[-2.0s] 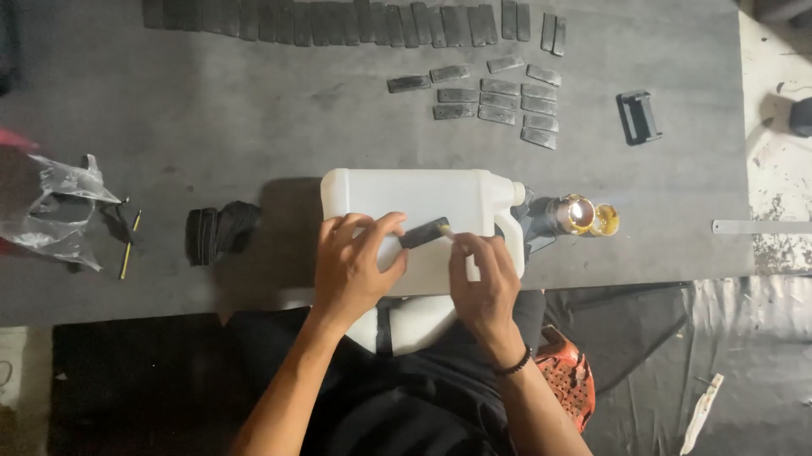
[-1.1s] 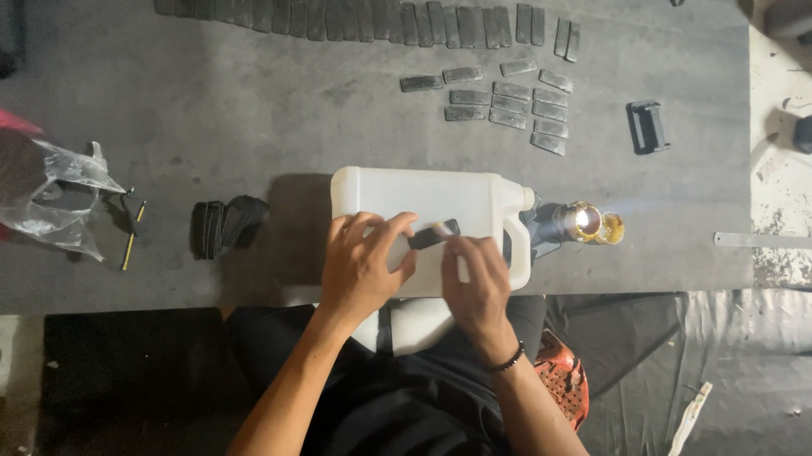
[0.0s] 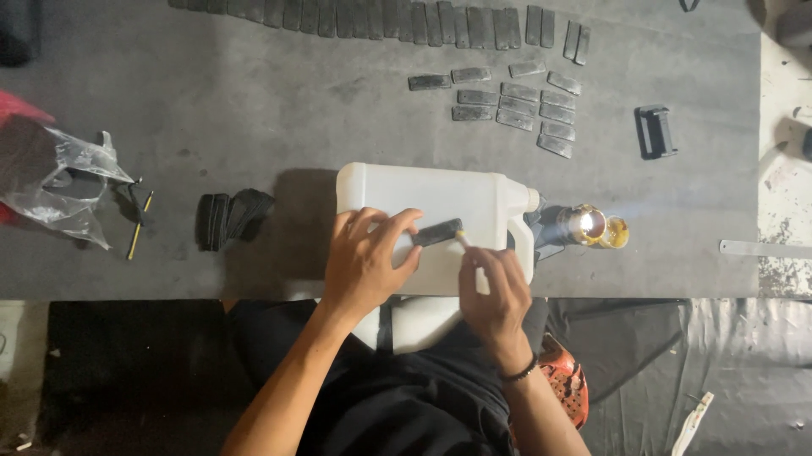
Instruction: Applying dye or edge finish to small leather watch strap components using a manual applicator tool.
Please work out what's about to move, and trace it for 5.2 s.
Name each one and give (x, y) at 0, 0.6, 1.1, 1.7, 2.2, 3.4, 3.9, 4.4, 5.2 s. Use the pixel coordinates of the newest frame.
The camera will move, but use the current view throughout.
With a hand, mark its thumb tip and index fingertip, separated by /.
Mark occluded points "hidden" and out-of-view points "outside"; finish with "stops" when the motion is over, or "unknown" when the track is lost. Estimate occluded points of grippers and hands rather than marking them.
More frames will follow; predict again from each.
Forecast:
white applicator stick with yellow tip: (466, 243) (459, 237) (446, 249) (508, 235) (513, 238) (481, 217) (481, 214) (481, 219) (489, 224)
small black leather strip: (436, 233) (437, 234) (437, 233) (438, 233) (432, 231) (428, 97) stops
left hand: (420, 246)/(420, 219) (419, 248)/(420, 218) (420, 247)/(420, 218) (416, 247)/(421, 220) (416, 249)/(426, 224) (413, 107)/(421, 79) (407, 103)/(415, 77) (403, 89)/(404, 66) (354, 103)/(372, 107)
right hand: (470, 254)/(464, 251) (464, 245)/(454, 239) (450, 264)/(439, 260) (520, 248)/(514, 244) (523, 248)/(525, 239) (491, 228)/(491, 224) (490, 225)/(490, 221) (490, 229)/(489, 224) (500, 233)/(500, 226)

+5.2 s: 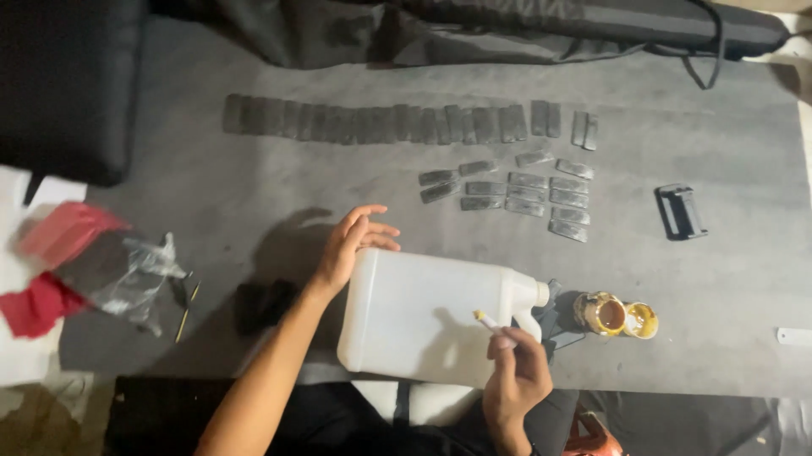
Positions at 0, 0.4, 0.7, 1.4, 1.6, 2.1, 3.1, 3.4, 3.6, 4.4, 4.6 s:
white applicator stick with yellow tip: (492, 327) (496, 335) (443, 361) (461, 383) (478, 388) (585, 388) (639, 324) (677, 353) (651, 347) (802, 437) (636, 390)
small black leather strip: hidden hidden hidden hidden (373, 345) (449, 347) (467, 336) (467, 336) (468, 337) (464, 340) (457, 343)
left hand: (365, 216)/(384, 212) (287, 313)/(286, 304) (230, 331)/(216, 320) (237, 331)/(232, 330) (360, 351)/(358, 355) (424, 350)/(430, 337) (442, 344)/(436, 327) (441, 343)/(437, 328) (441, 343)/(438, 329) (437, 346)/(437, 333) (431, 351)/(431, 335)
right hand: (504, 338)/(504, 330) (508, 352)/(510, 347) (455, 374)/(458, 368) (478, 399)/(477, 391) (493, 401)/(492, 393) (593, 402)/(599, 390) (640, 325)/(637, 326) (685, 357)/(684, 351) (655, 352)/(658, 346) outside (657, 408)/(650, 397)

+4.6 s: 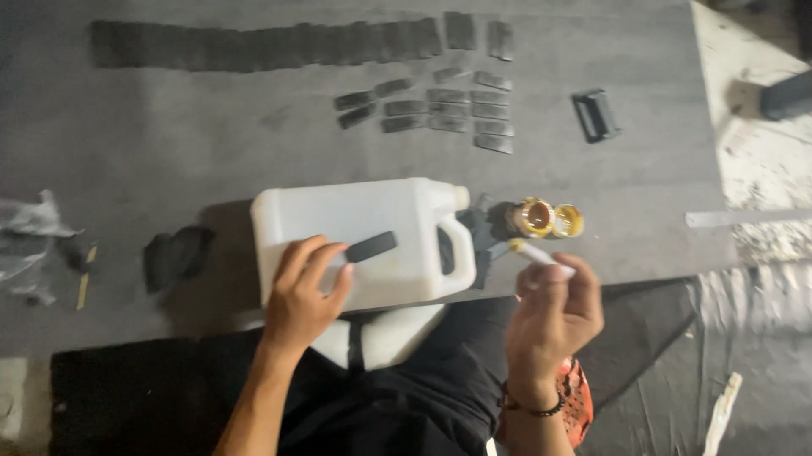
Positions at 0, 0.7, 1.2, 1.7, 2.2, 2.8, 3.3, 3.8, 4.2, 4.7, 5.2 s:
white applicator stick with yellow tip: (540, 257) (363, 260) (388, 247) (349, 253) (367, 255) (373, 243) (392, 246) (345, 269) (343, 269) (336, 258) (356, 261)
left hand: (346, 261)/(344, 245) (342, 261)/(336, 253) (344, 261)/(335, 253) (338, 263)/(327, 254) (335, 265)/(320, 247) (340, 266)/(336, 232) (340, 266)/(338, 235) (289, 272)/(283, 235) (288, 277)/(272, 232) stops
right hand: (559, 269)/(553, 261) (368, 263)/(364, 256) (397, 252)/(390, 245) (355, 262)/(344, 257) (375, 260)/(367, 256) (382, 249)/(373, 242) (402, 250)/(395, 245) (351, 276)/(341, 270) (350, 273)/(339, 269) (344, 264)/(331, 259) (366, 268)/(354, 263)

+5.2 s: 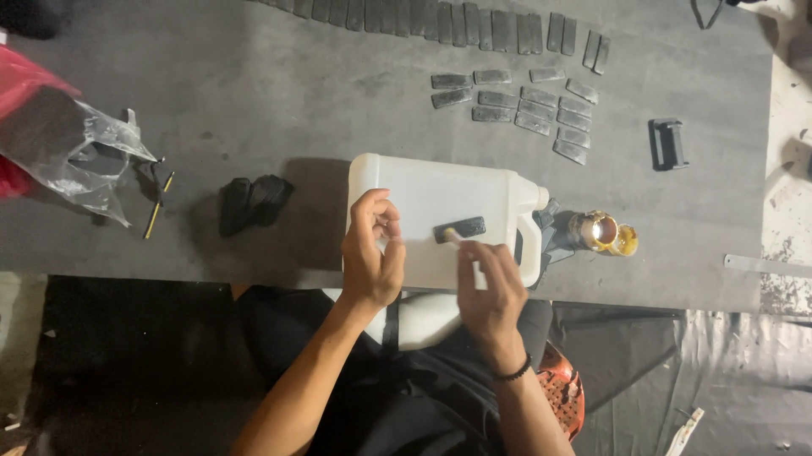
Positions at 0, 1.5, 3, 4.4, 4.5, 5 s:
white applicator stick with yellow tip: (459, 242) (495, 263) (528, 230) (539, 227) (533, 220) (511, 204)
small black leather strip: (459, 229) (459, 229) (462, 224) (429, 138) (415, 108) (395, 85)
left hand: (392, 243)/(389, 197) (392, 243)/(389, 197) (425, 238)/(406, 211) (403, 141)/(385, 112) (392, 110)/(374, 81) (375, 86)/(370, 69)
right hand: (467, 251)/(459, 244) (511, 273)/(511, 265) (541, 236)/(535, 225) (554, 234)/(549, 225) (548, 228)/(546, 219) (522, 209)/(520, 204)

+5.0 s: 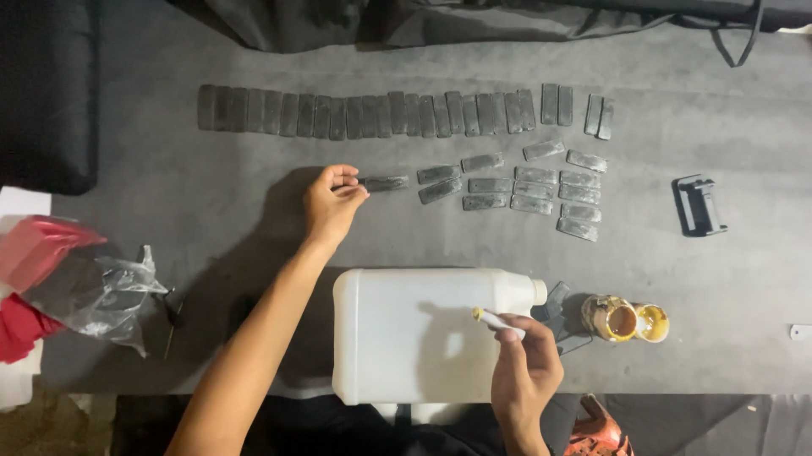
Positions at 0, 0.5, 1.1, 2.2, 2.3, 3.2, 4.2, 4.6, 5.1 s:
white applicator stick with yellow tip: (499, 323) (503, 324) (502, 324) (393, 436) (397, 439) (565, 427) (651, 333) (699, 362) (654, 365)
small black leather strip: hidden hidden hidden hidden (231, 335) (443, 353) (449, 343) stops
left hand: (362, 192)/(356, 176) (364, 186)/(366, 171) (348, 198)/(354, 183) (241, 342)/(223, 329) (239, 349)/(212, 336) (427, 388)/(428, 364) (418, 374)/(419, 344) stops
right hand: (510, 331)/(509, 322) (514, 332)/(514, 323) (513, 332)/(514, 323) (402, 445)/(402, 435) (407, 448)/(406, 439) (578, 438)/(580, 431) (658, 336)/(659, 331) (710, 367)/(711, 369) (659, 370)/(660, 369)

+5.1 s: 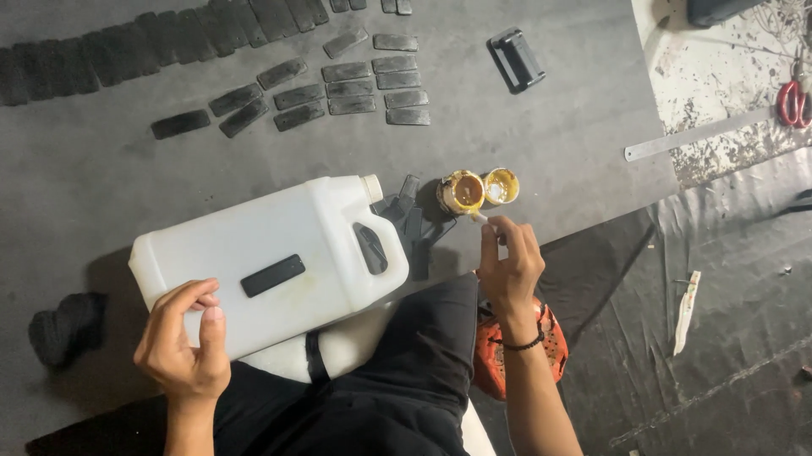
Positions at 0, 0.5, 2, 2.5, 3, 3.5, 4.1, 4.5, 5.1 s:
white applicator stick with yellow tip: (485, 222) (621, 261) (223, 298) (232, 304) (236, 307) (270, 293) (283, 287) (277, 272) (266, 277)
left hand: (207, 308)/(212, 286) (188, 317)/(183, 288) (146, 316)/(158, 288) (148, 317)/(159, 287) (150, 317)/(157, 286) (156, 317)/(159, 286) (177, 312)/(171, 282) stops
right hand: (491, 225)/(490, 224) (642, 281)/(649, 273) (232, 303)/(220, 303) (244, 307)/(232, 306) (250, 311)/(235, 310) (284, 299)/(272, 298) (295, 289)/(287, 289) (289, 273)/(276, 270) (278, 282)/(262, 283)

